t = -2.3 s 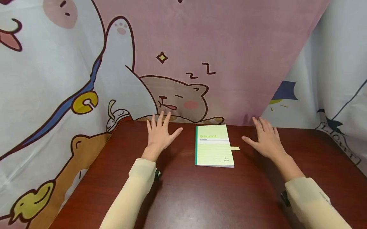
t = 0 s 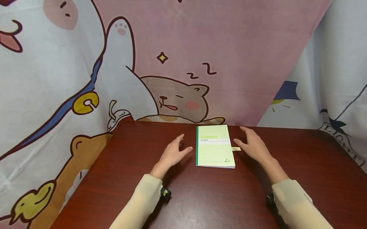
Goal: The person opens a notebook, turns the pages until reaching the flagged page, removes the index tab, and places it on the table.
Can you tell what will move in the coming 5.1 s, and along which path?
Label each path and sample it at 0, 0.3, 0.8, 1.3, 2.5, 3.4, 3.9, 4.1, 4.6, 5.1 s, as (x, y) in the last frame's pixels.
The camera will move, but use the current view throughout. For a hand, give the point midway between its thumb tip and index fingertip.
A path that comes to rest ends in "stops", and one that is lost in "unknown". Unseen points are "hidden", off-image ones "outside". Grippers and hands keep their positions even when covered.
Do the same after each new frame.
left hand: (192, 141) (194, 143) (198, 146) (200, 150) (200, 154) stops
right hand: (243, 134) (241, 134) (238, 134) (236, 135) (233, 139) (233, 139) (233, 137) (233, 137) (233, 134) (233, 132)

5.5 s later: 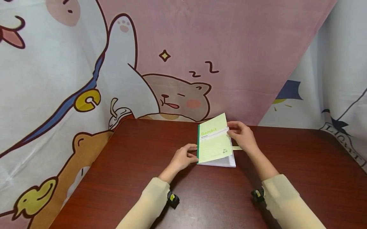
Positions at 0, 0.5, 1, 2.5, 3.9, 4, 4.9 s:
light green notebook: (215, 142) (214, 142) (213, 142) (209, 143) (202, 143) (202, 142) (199, 144)
left hand: (202, 152) (201, 152) (199, 147) (188, 128) (174, 134) (173, 135) (169, 143)
right hand: (233, 128) (228, 125) (219, 124) (199, 137) (208, 136) (210, 136) (230, 132)

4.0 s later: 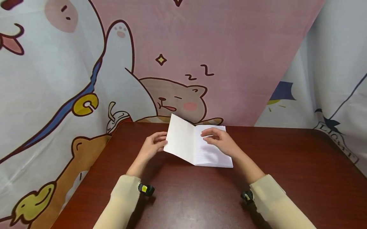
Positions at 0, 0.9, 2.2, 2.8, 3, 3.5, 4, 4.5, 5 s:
left hand: (171, 137) (167, 145) (166, 150) (166, 150) (166, 150) (166, 150) (166, 149) stops
right hand: (207, 137) (226, 133) (229, 137) (226, 135) (226, 133) (222, 130) (214, 127) (212, 127) (217, 128)

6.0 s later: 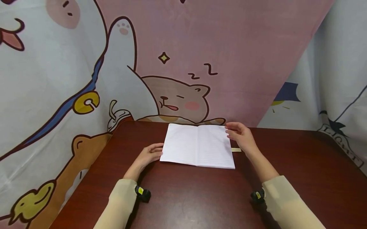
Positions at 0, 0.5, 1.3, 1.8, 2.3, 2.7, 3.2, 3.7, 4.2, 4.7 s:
right hand: (231, 127) (235, 129) (236, 132) (236, 135) (233, 142) (234, 140) stops

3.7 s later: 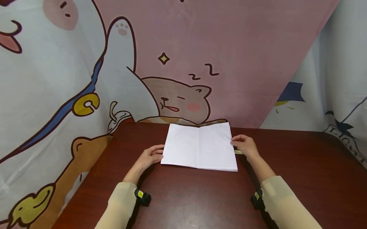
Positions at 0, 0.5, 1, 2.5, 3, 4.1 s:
right hand: (236, 141) (235, 140) (236, 140) (227, 137) (223, 141) (213, 143)

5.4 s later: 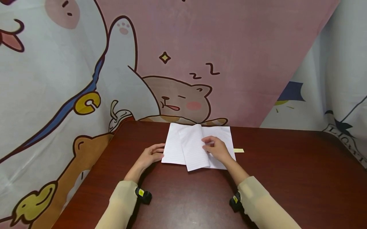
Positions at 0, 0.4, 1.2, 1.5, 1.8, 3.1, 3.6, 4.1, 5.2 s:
right hand: (207, 144) (205, 144) (203, 145) (202, 146) (201, 148) (219, 136) (230, 132) (235, 131) (235, 136)

